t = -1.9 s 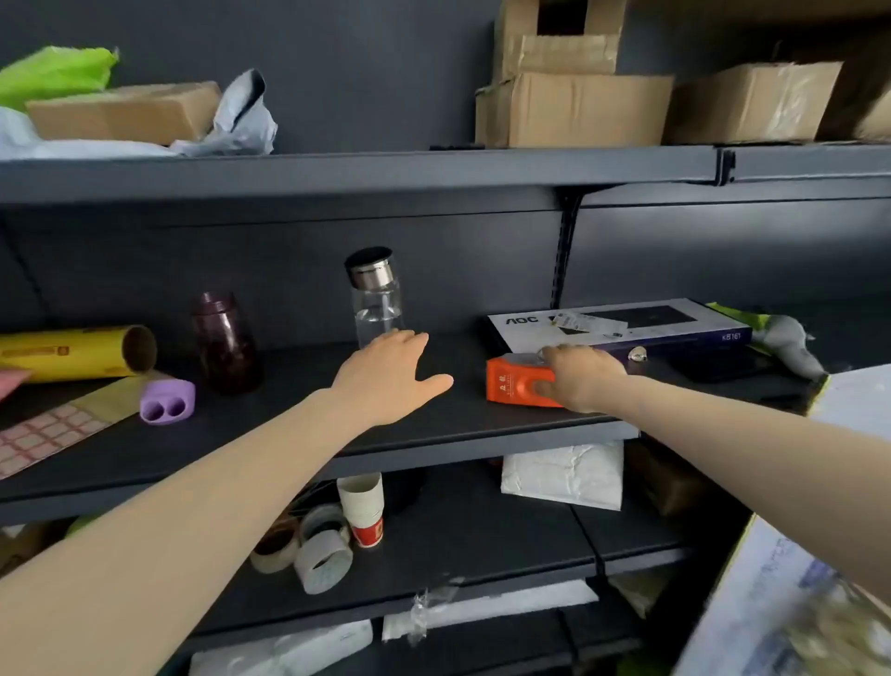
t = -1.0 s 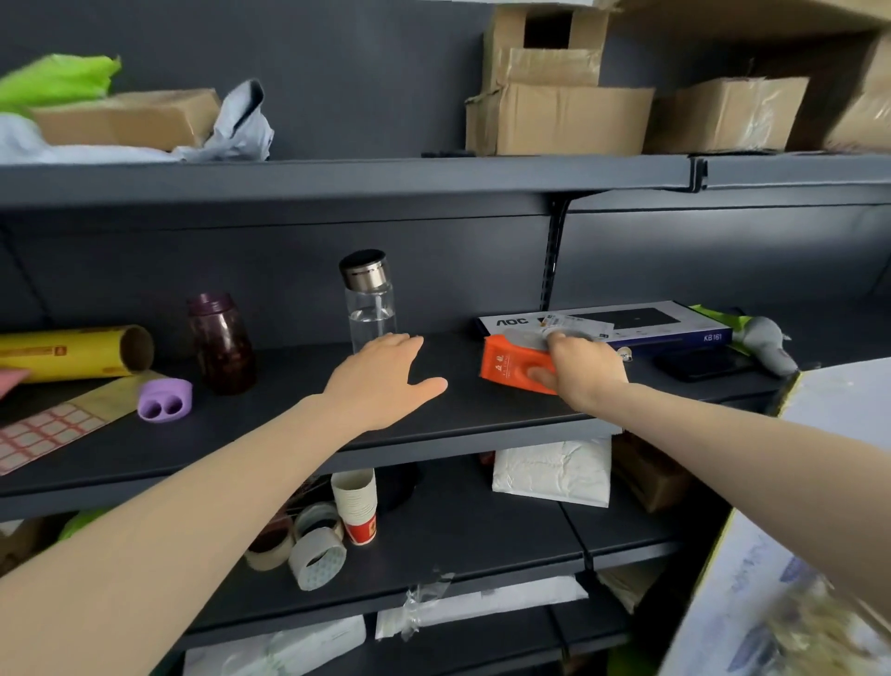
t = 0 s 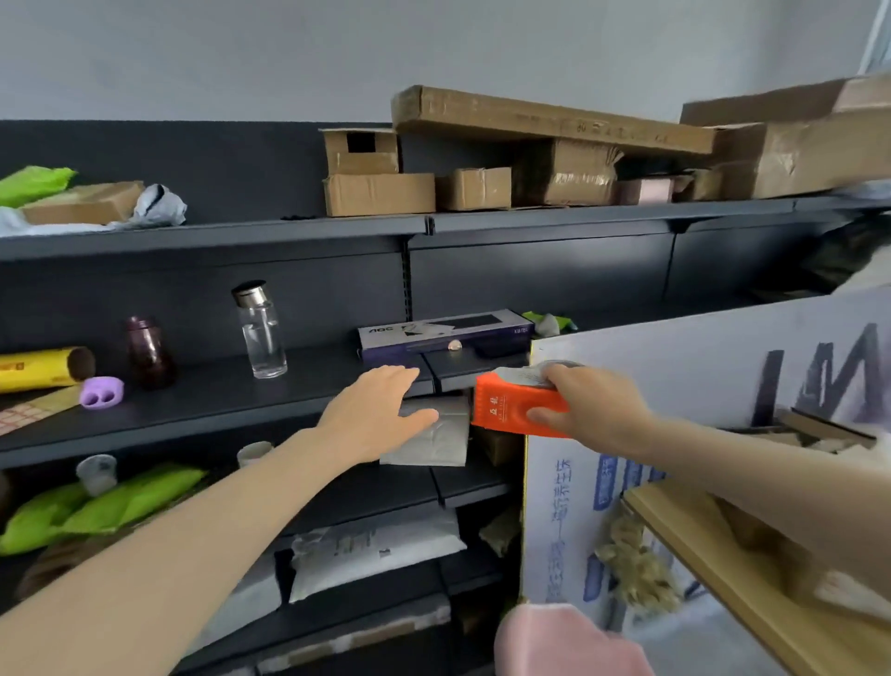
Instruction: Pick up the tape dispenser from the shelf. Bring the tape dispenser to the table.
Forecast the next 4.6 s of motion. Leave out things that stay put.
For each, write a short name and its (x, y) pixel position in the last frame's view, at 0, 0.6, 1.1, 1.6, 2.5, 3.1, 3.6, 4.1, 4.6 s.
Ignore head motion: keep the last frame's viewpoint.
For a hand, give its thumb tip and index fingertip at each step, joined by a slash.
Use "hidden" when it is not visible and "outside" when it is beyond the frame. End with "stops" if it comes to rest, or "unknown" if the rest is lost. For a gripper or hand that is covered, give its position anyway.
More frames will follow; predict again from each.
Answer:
orange tape dispenser: (529, 401) (851, 588) outside hidden hidden hidden hidden outside outside
left hand: (437, 406)/(418, 359) (613, 523)/(593, 457) outside outside unknown
right hand: (516, 407)/(532, 373) (845, 593)/outside outside unknown

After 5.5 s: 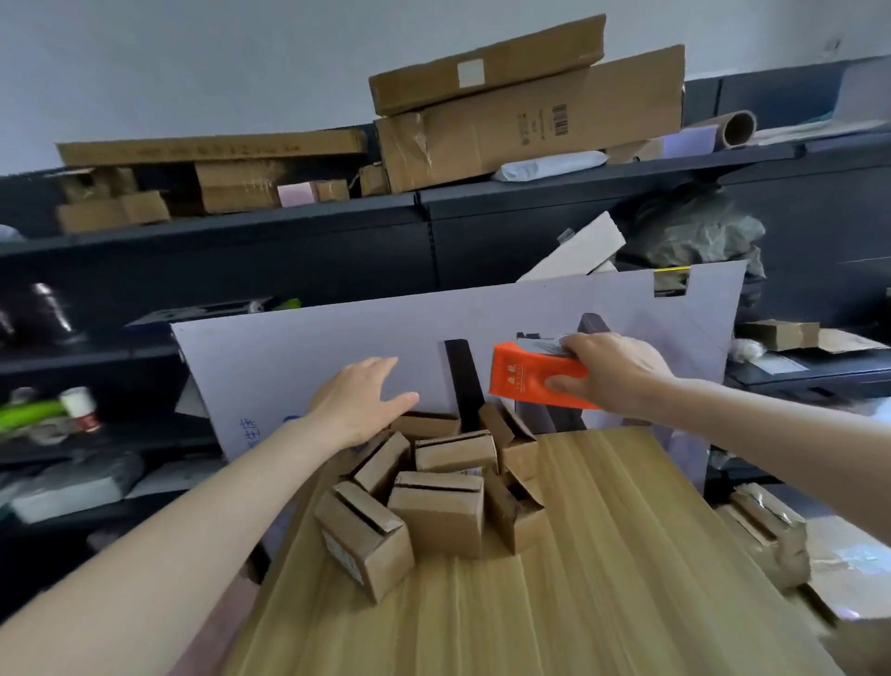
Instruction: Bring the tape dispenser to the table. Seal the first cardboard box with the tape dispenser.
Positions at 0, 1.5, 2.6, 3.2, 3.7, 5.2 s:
orange tape dispenser: (544, 374) (414, 467) (503, 521) (541, 510) (510, 505) (537, 585)
small cardboard box with a white label: (363, 539) (365, 539) (439, 624) (497, 630) stops
left hand: (416, 389)/(394, 350) (360, 498)/(364, 481) (444, 585)/(435, 580) (464, 503)/(474, 508) (469, 483)/(470, 489) (415, 616)/(417, 626)
right hand: (545, 373)/(564, 361) (413, 468)/(424, 453) (506, 524)/(514, 515) (543, 516)/(556, 511) (513, 506)/(527, 504) (513, 573)/(542, 566)

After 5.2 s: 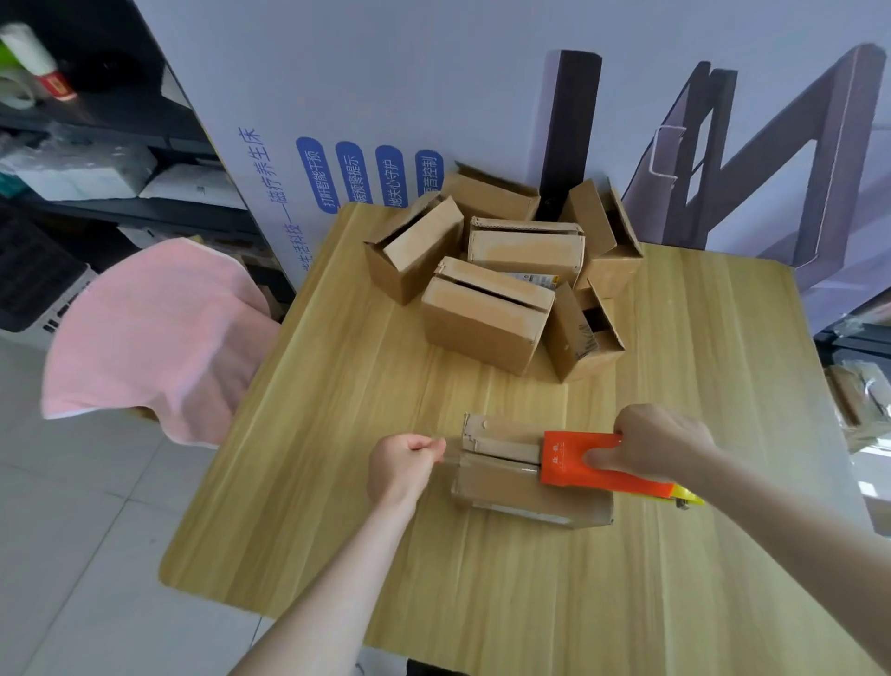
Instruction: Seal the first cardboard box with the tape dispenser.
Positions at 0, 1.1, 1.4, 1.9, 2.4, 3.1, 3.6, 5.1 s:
orange tape dispenser: (607, 464) (605, 463) (605, 465) (621, 467) (689, 491) (654, 482) (712, 434) (746, 412)
small cardboard box with a white label: (529, 475) (528, 474) (534, 473) (531, 470) (536, 471) (531, 472) (526, 462) (543, 503)
left hand: (442, 438)/(443, 452) (483, 442)/(475, 401) (537, 428)/(538, 433) (538, 418)/(529, 437) (537, 422)/(529, 434) (554, 435)/(535, 437) (531, 434)/(501, 427) (629, 329)/(649, 330)
right hand: (581, 443)/(620, 441) (584, 448)/(622, 452) (585, 448)/(620, 454) (607, 453)/(637, 460) (676, 478)/(703, 486) (640, 460)/(669, 474) (725, 427)/(732, 455) (759, 402)/(784, 434)

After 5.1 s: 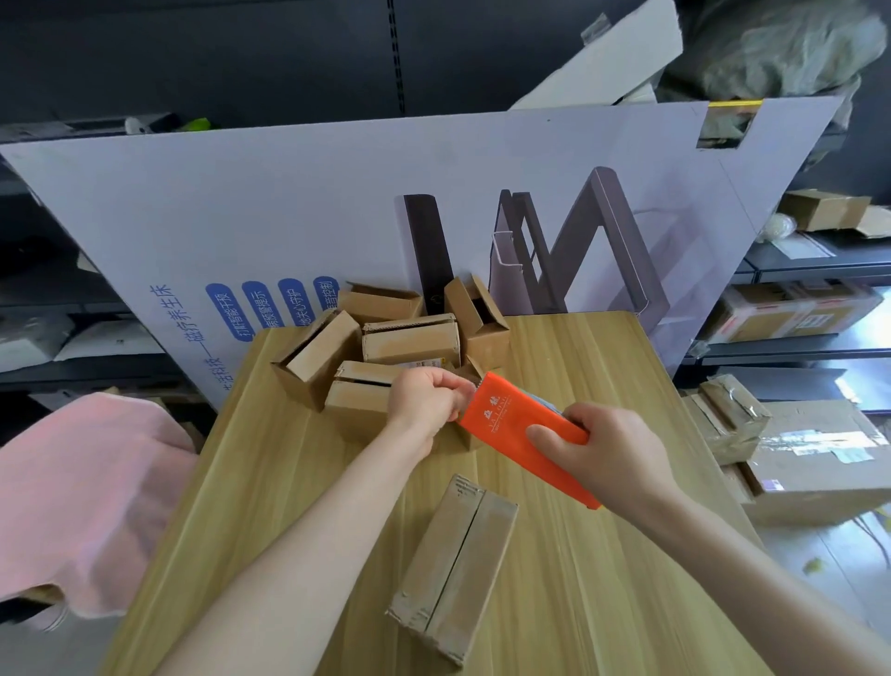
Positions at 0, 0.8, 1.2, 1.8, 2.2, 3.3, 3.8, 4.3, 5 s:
orange tape dispenser: (533, 436) (599, 528) (586, 532) (566, 521) (557, 503) (554, 510) (558, 509) (559, 508) (553, 511)
small cardboard box with a white label: (454, 569) (454, 569) (454, 569) (461, 572) (468, 572) (512, 546) (521, 555) (521, 549) (509, 547)
left hand: (460, 392)/(470, 390) (444, 463)/(443, 463) (449, 473)/(446, 474) (445, 478)/(450, 489) (451, 483)/(454, 503) (454, 497)/(436, 480) (486, 478)/(496, 464) (477, 481)/(476, 457) (460, 497)/(446, 489)
right hand: (535, 427)/(563, 447) (592, 502)/(624, 522) (576, 509)/(610, 527) (556, 500)/(586, 517) (543, 483)/(564, 493) (563, 477)/(563, 521) (567, 476)/(565, 518) (568, 473)/(566, 516) (559, 477)/(558, 519)

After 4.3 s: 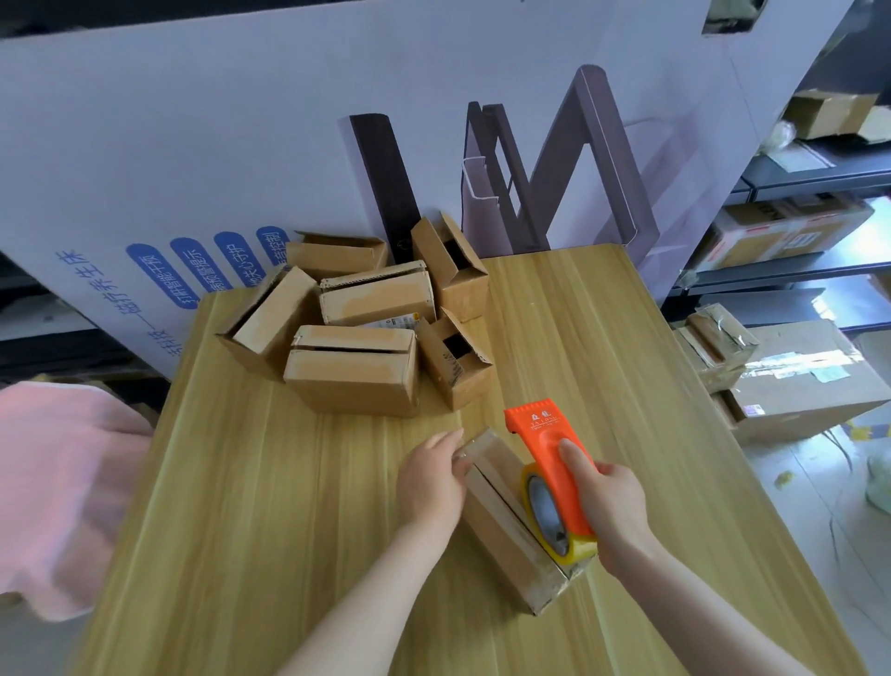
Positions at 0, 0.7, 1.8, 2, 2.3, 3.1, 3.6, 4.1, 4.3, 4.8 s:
orange tape dispenser: (555, 477) (548, 481) (621, 449) (614, 449) (578, 434) (513, 405) (625, 530) (601, 531) (582, 521) (567, 498)
small cardboard box with a white label: (515, 520) (501, 519) (521, 525) (462, 536) (450, 557) stops
left hand: (462, 450)/(459, 424) (444, 471)/(428, 461) (547, 505)/(537, 477) (469, 492)/(435, 468) (460, 427)/(460, 427) (430, 356)/(443, 352) (431, 445)/(431, 440) (444, 457)/(442, 456) (445, 452)/(446, 452) (450, 471)/(435, 453)
right hand: (564, 438)/(563, 484) (554, 444)/(555, 488) (640, 425)/(629, 462) (626, 430)/(617, 455) (586, 426)/(582, 434) (516, 397)/(539, 416) (621, 506)/(650, 529) (587, 504)/(623, 520) (571, 497)/(608, 515) (558, 473)/(591, 487)

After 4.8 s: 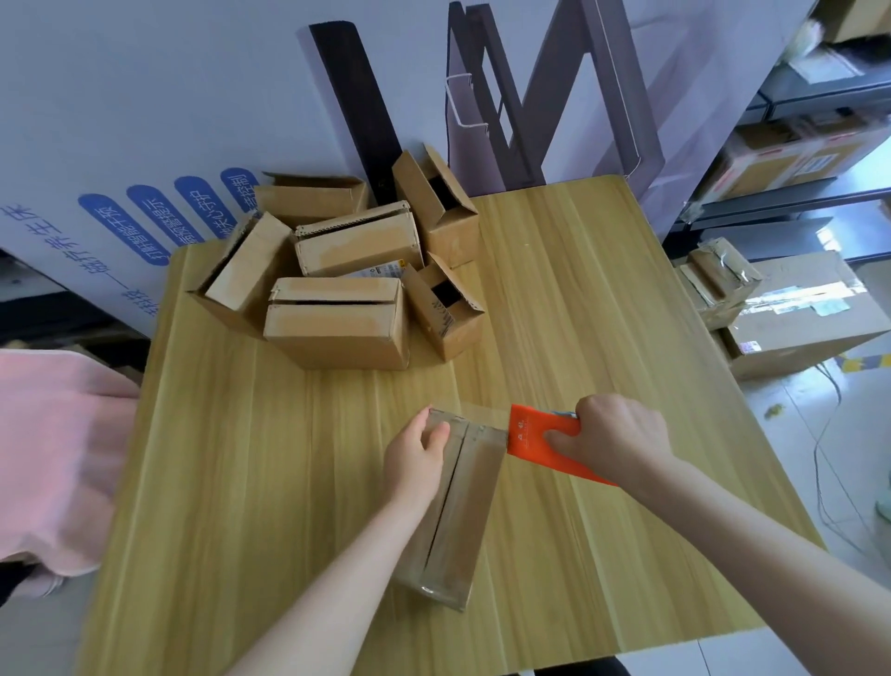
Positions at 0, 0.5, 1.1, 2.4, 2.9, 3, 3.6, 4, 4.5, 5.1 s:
orange tape dispenser: (564, 445) (553, 437) (545, 410) (541, 410) (538, 410) (539, 410) (551, 414) (618, 398) (672, 307) (656, 226)
small cardboard box with a white label: (452, 507) (463, 501) (496, 474) (507, 475) (495, 473) (496, 473) (486, 472) (522, 414) (568, 316) (560, 178)
left hand: (443, 422)/(427, 404) (438, 419)/(421, 407) (438, 412)/(426, 417) (470, 405)/(443, 384) (436, 417)/(429, 400) (430, 414)/(434, 400) (431, 411)/(397, 393) (506, 403)/(494, 398) (560, 344)/(545, 329) (550, 185)/(523, 202)
right hand: (554, 421)/(588, 433) (533, 419)/(552, 430) (565, 378)/(558, 424) (558, 379)/(551, 420) (553, 378)/(547, 421) (555, 377)/(549, 420) (569, 381)/(555, 422) (645, 371)/(624, 412) (697, 278)/(674, 321) (677, 200)/(662, 236)

